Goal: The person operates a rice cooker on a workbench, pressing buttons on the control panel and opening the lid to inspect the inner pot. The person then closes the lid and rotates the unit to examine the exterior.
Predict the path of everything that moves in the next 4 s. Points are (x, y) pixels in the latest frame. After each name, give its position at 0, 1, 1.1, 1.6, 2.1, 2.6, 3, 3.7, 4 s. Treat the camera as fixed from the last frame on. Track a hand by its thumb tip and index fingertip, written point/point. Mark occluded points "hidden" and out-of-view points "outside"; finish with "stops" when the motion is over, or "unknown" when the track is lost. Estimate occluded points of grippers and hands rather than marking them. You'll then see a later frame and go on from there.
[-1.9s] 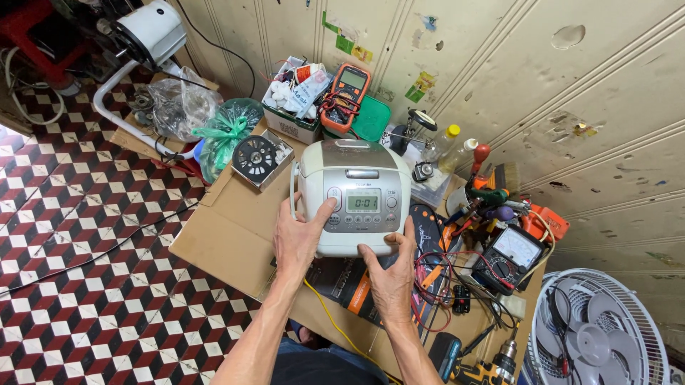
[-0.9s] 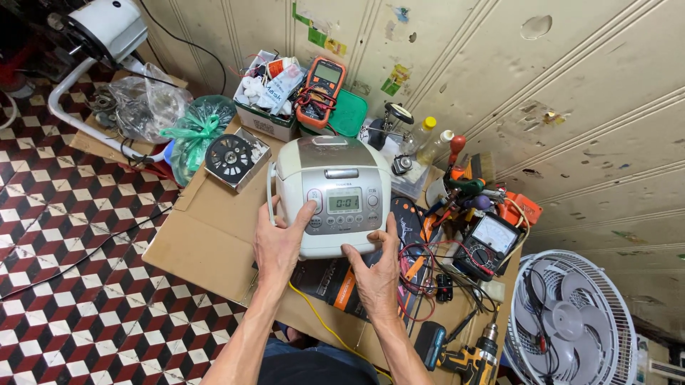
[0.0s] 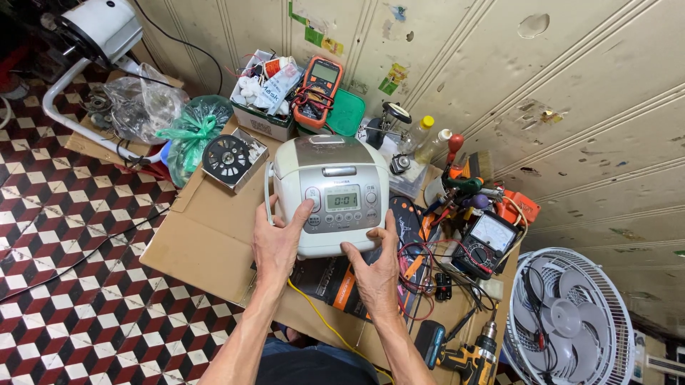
white and silver rice cooker: (330, 196) (330, 196) (331, 197) (333, 195) (332, 195) (333, 196) (336, 202) (351, 239) (360, 245)
left hand: (311, 207)/(274, 199) (312, 208)/(275, 199) (312, 208)/(275, 199) (318, 224)/(277, 196) (317, 222)/(278, 197) (319, 225)/(277, 201) (319, 234)/(281, 211) (307, 268)/(312, 274) (286, 271)/(311, 275)
right hand: (345, 246)/(372, 231) (346, 246)/(373, 232) (346, 246)/(373, 232) (348, 245)/(374, 232) (347, 246)/(374, 231) (349, 246)/(373, 231) (385, 242)/(366, 233) (418, 274)/(397, 263) (414, 278)/(395, 264)

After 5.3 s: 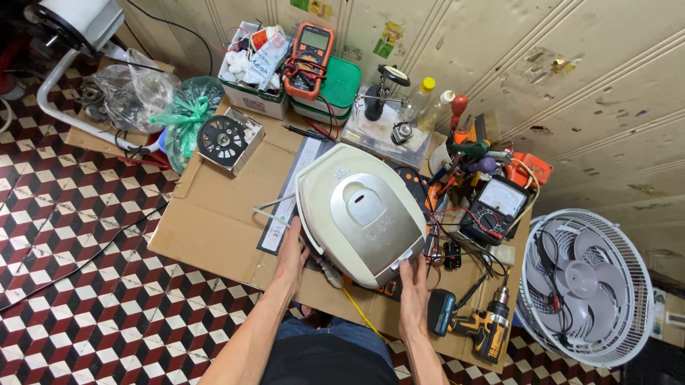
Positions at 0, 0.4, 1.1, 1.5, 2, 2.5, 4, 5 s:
left hand: (295, 221)/(294, 219) (336, 223)/(294, 208) (287, 204)/(282, 186) (265, 179)/(278, 160) (320, 248)/(323, 237) (298, 251)/(300, 241) (318, 226)/(308, 212) (310, 252)/(295, 228)
right hand: (406, 261)/(416, 250) (401, 266)/(418, 252) (399, 266)/(419, 253) (394, 240)/(417, 222) (346, 237)/(352, 209) (339, 236)/(346, 210) (397, 210)/(409, 202) (387, 275)/(410, 252)

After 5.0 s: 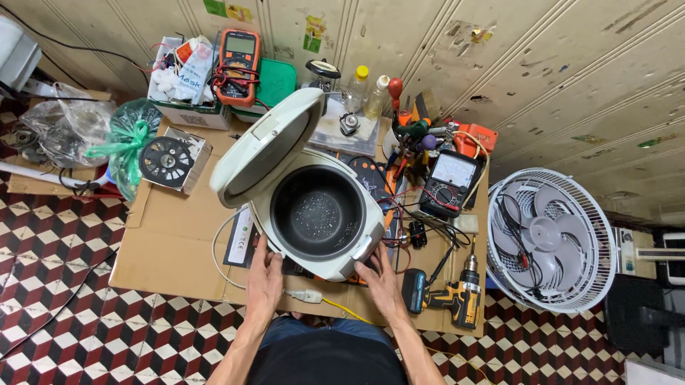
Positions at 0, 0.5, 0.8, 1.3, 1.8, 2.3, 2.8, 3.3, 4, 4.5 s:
left hand: (278, 257)/(261, 236) (311, 285)/(282, 261) (306, 286)/(287, 269) (296, 244)/(279, 224) (336, 261)/(305, 261) (345, 260)/(310, 267) (345, 241)/(337, 248) (336, 236)/(326, 205) (331, 238)/(311, 222) (343, 283)/(330, 251)
right hand: (357, 264)/(379, 237) (377, 274)/(375, 289) (392, 265)/(385, 272) (355, 215)/(373, 179) (353, 208)/(366, 183) (352, 211)/(366, 185) (350, 210)/(364, 185) (353, 208)/(366, 184) (353, 211)/(367, 184) (386, 247)/(390, 234)

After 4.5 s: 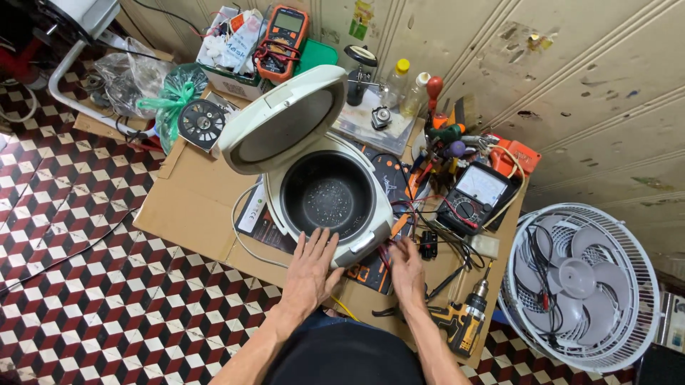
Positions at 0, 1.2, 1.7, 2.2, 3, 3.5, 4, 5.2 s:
left hand: (341, 270)/(335, 235) (284, 225)/(280, 228) (312, 192)/(316, 178) (342, 277)/(345, 245) (327, 304)/(336, 289) (303, 290)/(301, 276) (318, 256)/(304, 248) (280, 218)/(264, 211)
right hand: (394, 247)/(403, 236) (372, 308)/(380, 282) (358, 317)/(375, 291) (366, 320)/(382, 294) (361, 312)/(358, 298) (373, 325)/(377, 307) (395, 282)/(393, 272) (389, 190)/(375, 206)

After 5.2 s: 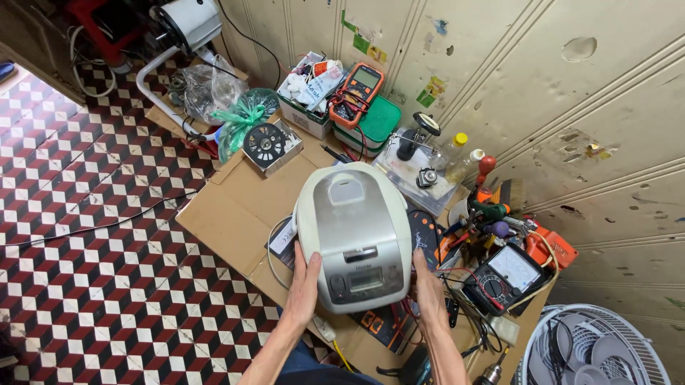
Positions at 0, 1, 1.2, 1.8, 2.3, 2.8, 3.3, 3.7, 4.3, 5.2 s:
white and silver rice cooker: (352, 236) (353, 206) stops
left hand: (314, 255)/(297, 242) (317, 217)/(296, 187) (315, 209)/(294, 180) (323, 216)/(296, 180) (331, 216)/(298, 182) (331, 210)/(301, 183) (333, 207)/(302, 180) (330, 208)/(301, 179) (319, 204)/(300, 183) (316, 202)/(300, 183)
right hand: (421, 253)/(401, 264) (369, 238)/(405, 210) (357, 249)/(405, 204) stops

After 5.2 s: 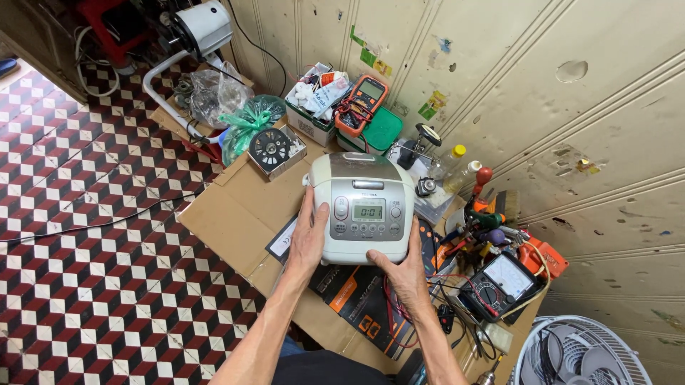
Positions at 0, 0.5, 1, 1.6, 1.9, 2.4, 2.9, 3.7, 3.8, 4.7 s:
white and silver rice cooker: (362, 209) (362, 209) (363, 211) (362, 211) (363, 212) (362, 213) (362, 213) (362, 213) (362, 214) (368, 267)
left hand: (324, 205)/(308, 187) (326, 208)/(310, 189) (326, 210)/(309, 190) (326, 211)/(310, 189) (329, 212)/(310, 192) (345, 223)/(312, 188) (342, 222)/(311, 190) (344, 222)/(311, 189) (343, 222)/(312, 189) (322, 287)/(320, 286)
right hand: (368, 253)/(408, 211) (368, 256)/(410, 213) (369, 257)/(414, 218) (369, 258)/(413, 219) (369, 259)/(413, 221) (369, 261)/(411, 219) (369, 261)/(411, 220) (370, 260)/(414, 221) (370, 261)/(414, 221) (423, 301)/(402, 292)

